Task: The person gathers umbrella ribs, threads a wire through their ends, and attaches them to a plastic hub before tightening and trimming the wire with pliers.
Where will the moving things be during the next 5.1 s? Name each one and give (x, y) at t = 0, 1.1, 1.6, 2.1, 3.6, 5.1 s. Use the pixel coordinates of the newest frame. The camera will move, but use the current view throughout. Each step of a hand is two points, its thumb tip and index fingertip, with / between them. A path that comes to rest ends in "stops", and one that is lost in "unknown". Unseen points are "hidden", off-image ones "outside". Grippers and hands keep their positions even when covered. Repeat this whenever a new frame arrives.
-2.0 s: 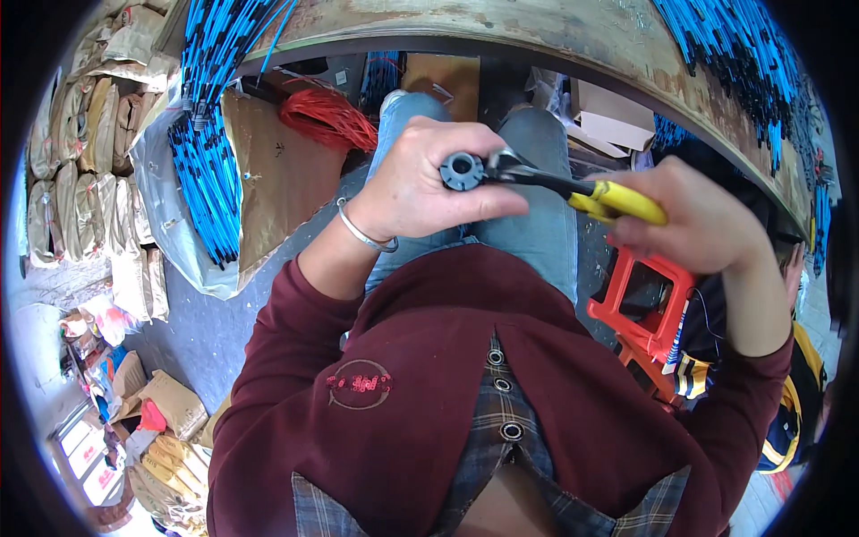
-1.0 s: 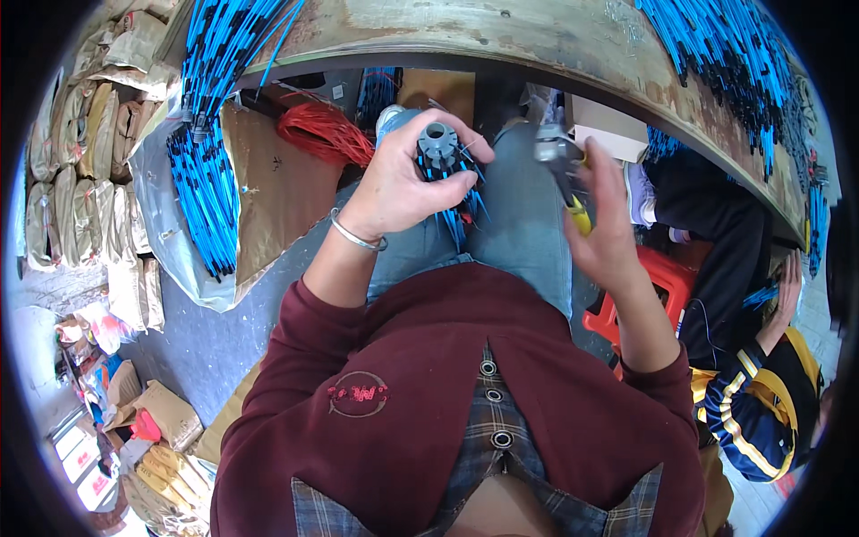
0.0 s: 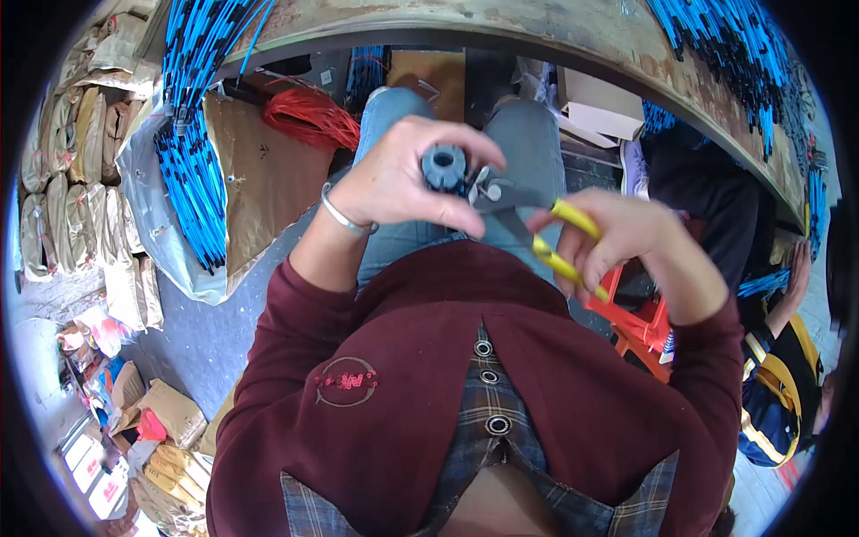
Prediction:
yellow-handled pliers: (534, 226) (528, 231) (532, 184) (522, 188) (629, 75) (629, 75)
bundle of blue umbrella ribs: (447, 172) (436, 170) (437, 171) (435, 178) (573, 174) (492, 210)
left hand: (479, 230)/(490, 170) (481, 219)/(480, 169) (487, 196)/(472, 153) (476, 197)/(465, 154) (407, 157)/(403, 139) (473, 177)/(464, 172)
right hand: (590, 277)/(536, 210) (578, 296)/(517, 243) (579, 219)/(547, 165) (573, 234)/(549, 183) (551, 191)/(559, 128) (493, 201)/(504, 175)

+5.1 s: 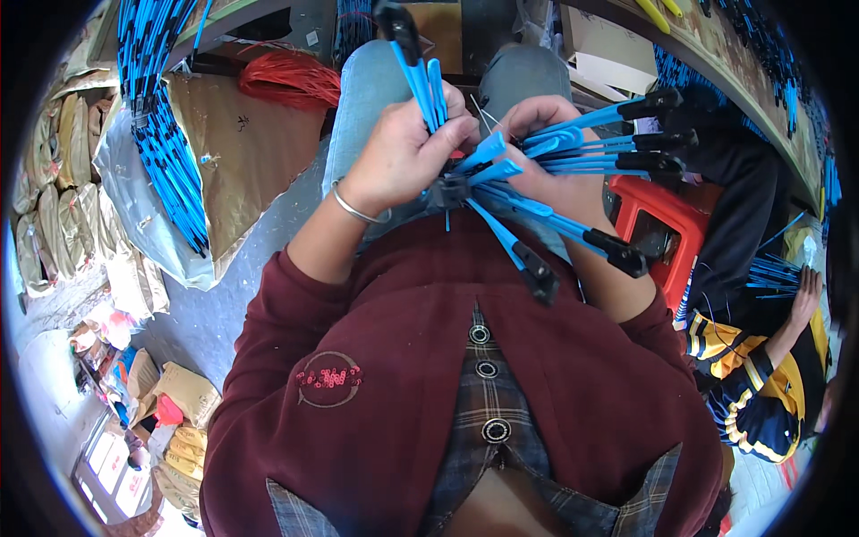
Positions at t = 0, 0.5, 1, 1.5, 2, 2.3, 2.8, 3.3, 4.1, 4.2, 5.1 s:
bundle of blue umbrella ribs: (494, 168) (486, 167) (483, 163) (471, 147) (469, 144) (470, 146) (470, 145) (462, 139) (458, 147) (458, 143) (449, 166)
left hand: (469, 129)/(458, 123) (465, 119)/(457, 120) (470, 124)/(460, 123) (457, 140)/(462, 105) (466, 180)/(477, 121) (473, 178)/(470, 129) (465, 152)/(460, 123) (452, 145)/(447, 128) (445, 138)/(433, 122) (444, 135)/(434, 118) (416, 94)/(421, 79)
right hand: (494, 157)/(507, 126) (494, 148)/(517, 120) (495, 142)/(519, 118) (483, 121)/(500, 113) (476, 129)/(491, 97) (484, 150)/(488, 119) (491, 142)/(506, 107) (470, 149)/(493, 96) (462, 172)/(477, 126) (457, 174)/(472, 134) (455, 177)/(472, 156)

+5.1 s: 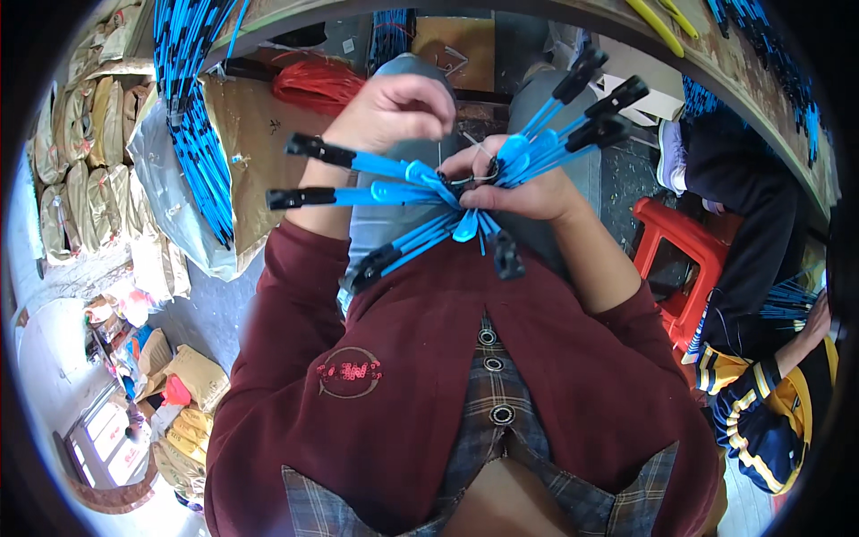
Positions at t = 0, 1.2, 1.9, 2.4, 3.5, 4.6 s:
bundle of blue umbrella ribs: (463, 192) (459, 155) (443, 162) (453, 185) (449, 193) (456, 175)
grey notched plastic hub: hidden hidden hidden outside (435, 164) (447, 155)
right hand: (468, 202)/(486, 184) (473, 169)/(459, 139) (461, 179)/(452, 149) (458, 199)/(456, 167) (447, 203)/(454, 171) (455, 189)/(466, 144)

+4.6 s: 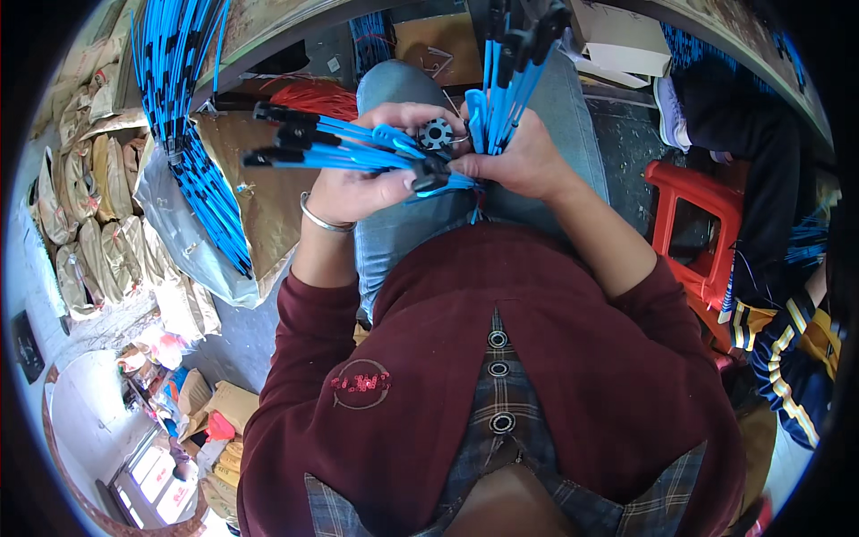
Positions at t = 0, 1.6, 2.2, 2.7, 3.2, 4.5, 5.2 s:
yellow-handled pliers: outside outside outside outside outside outside (640, 86)
bundle of blue umbrella ribs: (450, 154) (504, 186) (499, 162) (449, 155) (444, 151) (453, 136) (477, 140)
grey notched plastic hub: (435, 134) (494, 168) (494, 146) (451, 142) (447, 139) (453, 131) (470, 132)
left hand: (435, 185)/(432, 116) (495, 194)/(507, 131) (485, 126)/(508, 52) (455, 168)/(430, 122) (466, 156)/(431, 117) (477, 139)/(458, 102) (491, 151)/(486, 117)
right hand: (453, 170)/(455, 123) (513, 189)/(499, 153) (501, 183)/(452, 129) (449, 170)/(447, 99) (472, 165)/(469, 123) (543, 39)/(539, 25) (613, 137)/(592, 69)

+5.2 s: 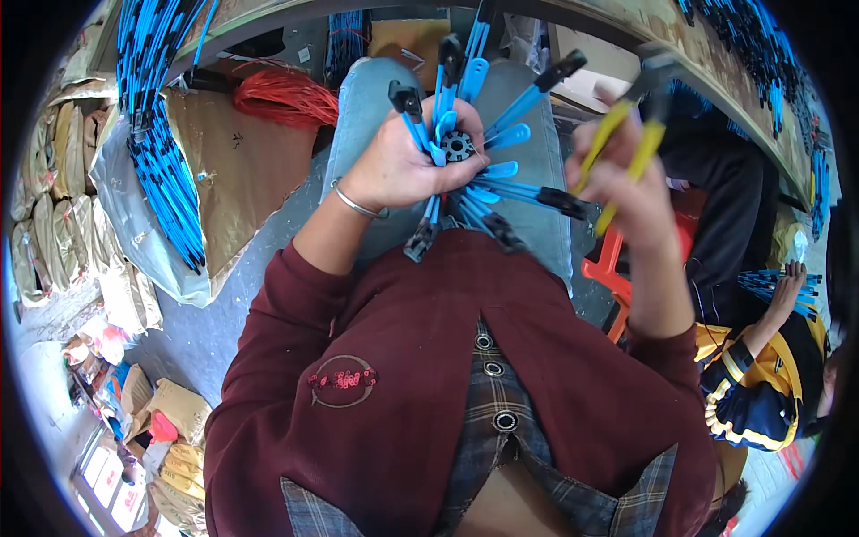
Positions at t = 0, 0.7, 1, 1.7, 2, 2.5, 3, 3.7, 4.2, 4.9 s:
yellow-handled pliers: (634, 128) (577, 153) (552, 149) (542, 192) (526, 190) (526, 187) (527, 193) (666, 69) outside outside
bundle of blue umbrella ribs: (463, 154) (482, 148) (470, 142) (453, 159) (447, 150) (451, 152) (449, 163) (319, 12) outside outside
grey notched plastic hub: (458, 146) (478, 145) (470, 136) (453, 154) (448, 144) (453, 146) (451, 160) hidden hidden hidden
left hand: (475, 168)/(477, 134) (513, 182)/(499, 136) (499, 171)/(485, 123) (481, 191)/(485, 150) (472, 190)/(481, 147) (482, 194)/(486, 151) (484, 198)/(482, 160) outside unknown
right hand: (601, 171)/(586, 102) (576, 169)/(565, 151) (568, 185)/(555, 147) (576, 209)/(560, 149) (559, 269)/(518, 220) (560, 258)/(519, 195) (546, 215)/(529, 174) (650, 126)/(652, 75) (592, 12)/outside unknown

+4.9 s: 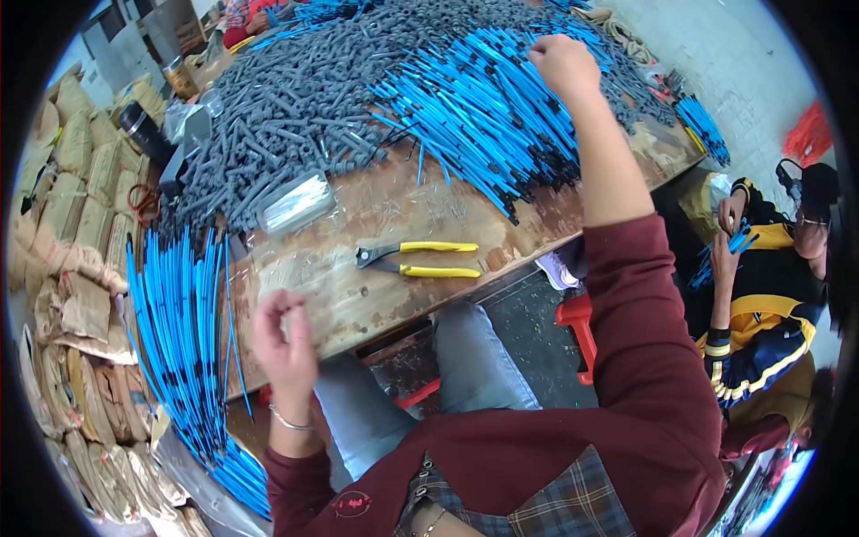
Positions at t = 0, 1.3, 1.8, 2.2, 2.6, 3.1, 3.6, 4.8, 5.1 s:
blue folding umbrella rib: hidden (278, 181) (354, 302) (343, 325) (324, 339) (332, 338) (331, 337) (332, 345) (332, 364)
blue folding umbrella rib: hidden hidden (442, 121) (414, 75) (365, 269) (409, 256) (414, 215) (379, 298) (356, 327)
left hand: (295, 312)/(286, 296) (235, 264)/(244, 253) (313, 282)/(313, 264) (299, 307)/(303, 299) (273, 325)/(277, 317) (287, 312)/(291, 304) (285, 313)/(289, 306) (309, 306)/(304, 302) (309, 323)/(304, 322)
right hand: (528, 52)/(534, 46) (336, 79)/(329, 72) (444, 125)/(442, 119) (433, 79)/(434, 76) (384, 289)/(366, 294) (358, 208)/(374, 195) (383, 174)/(398, 175) (382, 385)/(376, 374) (453, 157)/(447, 137)

